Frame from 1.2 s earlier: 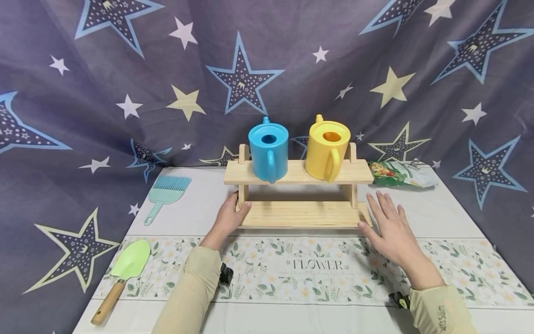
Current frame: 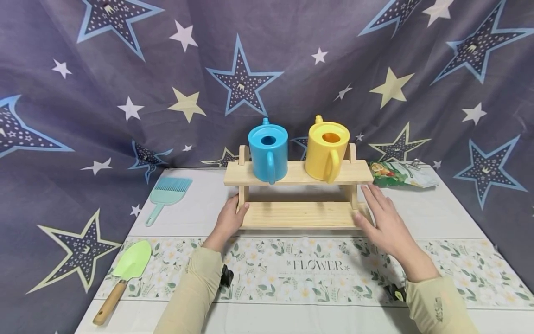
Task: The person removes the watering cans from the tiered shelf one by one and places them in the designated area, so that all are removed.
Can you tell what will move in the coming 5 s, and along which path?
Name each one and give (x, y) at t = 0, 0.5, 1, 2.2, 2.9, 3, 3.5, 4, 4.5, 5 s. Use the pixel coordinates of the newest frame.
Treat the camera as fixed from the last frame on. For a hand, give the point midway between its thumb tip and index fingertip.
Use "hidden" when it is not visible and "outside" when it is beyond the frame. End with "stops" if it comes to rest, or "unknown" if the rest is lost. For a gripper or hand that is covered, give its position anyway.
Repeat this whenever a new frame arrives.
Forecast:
right hand: (352, 199) (350, 192) (345, 184) (334, 171) (328, 169) (327, 169) (322, 170) (322, 169) (323, 169) (327, 168)

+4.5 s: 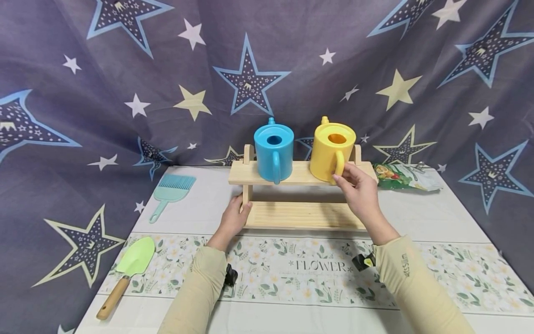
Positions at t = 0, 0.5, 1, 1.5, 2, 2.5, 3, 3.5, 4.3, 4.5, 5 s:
yellow watering can: (333, 151) (335, 151) (342, 153) (348, 155) (358, 158) (366, 160) (376, 162) (386, 166) (401, 172) (405, 173) (414, 176)
right hand: (329, 169) (333, 169) (341, 172) (348, 175) (358, 178) (367, 181) (377, 183) (387, 188) (403, 195) (408, 196) (417, 199)

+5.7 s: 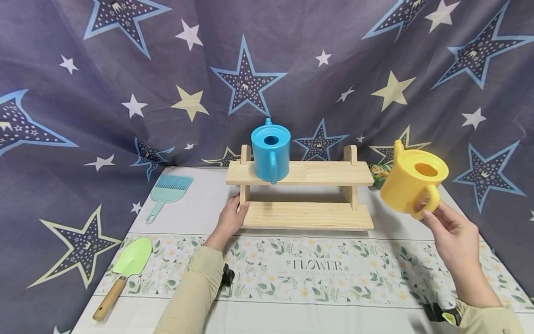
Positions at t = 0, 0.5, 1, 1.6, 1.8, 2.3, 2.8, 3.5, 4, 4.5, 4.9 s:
yellow watering can: (413, 181) (413, 188) (411, 193) (408, 197) (406, 199) (402, 203) (402, 205) (400, 208) (400, 210) stops
right hand: (418, 204) (417, 210) (416, 214) (414, 218) (411, 220) (408, 222) (408, 223) (405, 225) (405, 226) (402, 231) (401, 235)

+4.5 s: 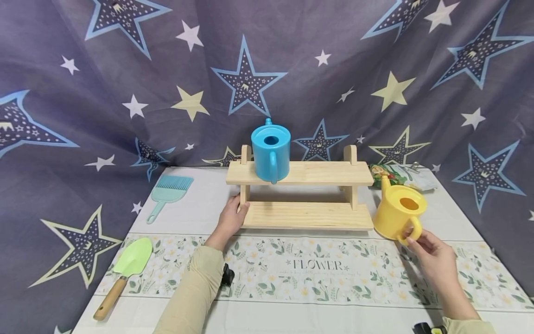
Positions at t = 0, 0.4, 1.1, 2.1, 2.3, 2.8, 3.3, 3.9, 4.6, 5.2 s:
right hand: (402, 231) (401, 235) (411, 229) (410, 207) (402, 203) (382, 197) (368, 194) (354, 191) (339, 186) (324, 183)

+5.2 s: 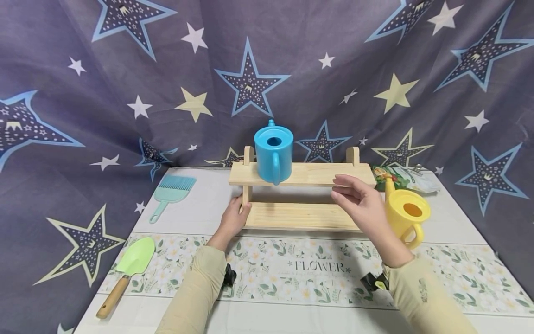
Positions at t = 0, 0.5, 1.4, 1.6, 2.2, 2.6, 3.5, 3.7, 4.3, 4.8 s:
right hand: (327, 184) (317, 181) (298, 177) (292, 176) (282, 174) (276, 174) (267, 173) (266, 174) (267, 174) (271, 173)

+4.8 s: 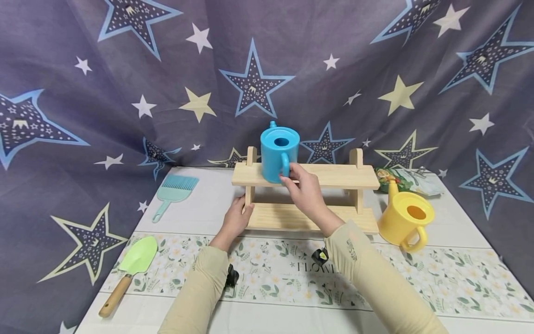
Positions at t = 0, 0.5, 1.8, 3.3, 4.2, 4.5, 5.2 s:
blue watering can: (279, 155) (284, 156) (308, 158) (352, 164) (383, 171) (391, 171) (418, 174)
right hand: (275, 173) (282, 176) (310, 178) (358, 185) (388, 193) (396, 193) (426, 195)

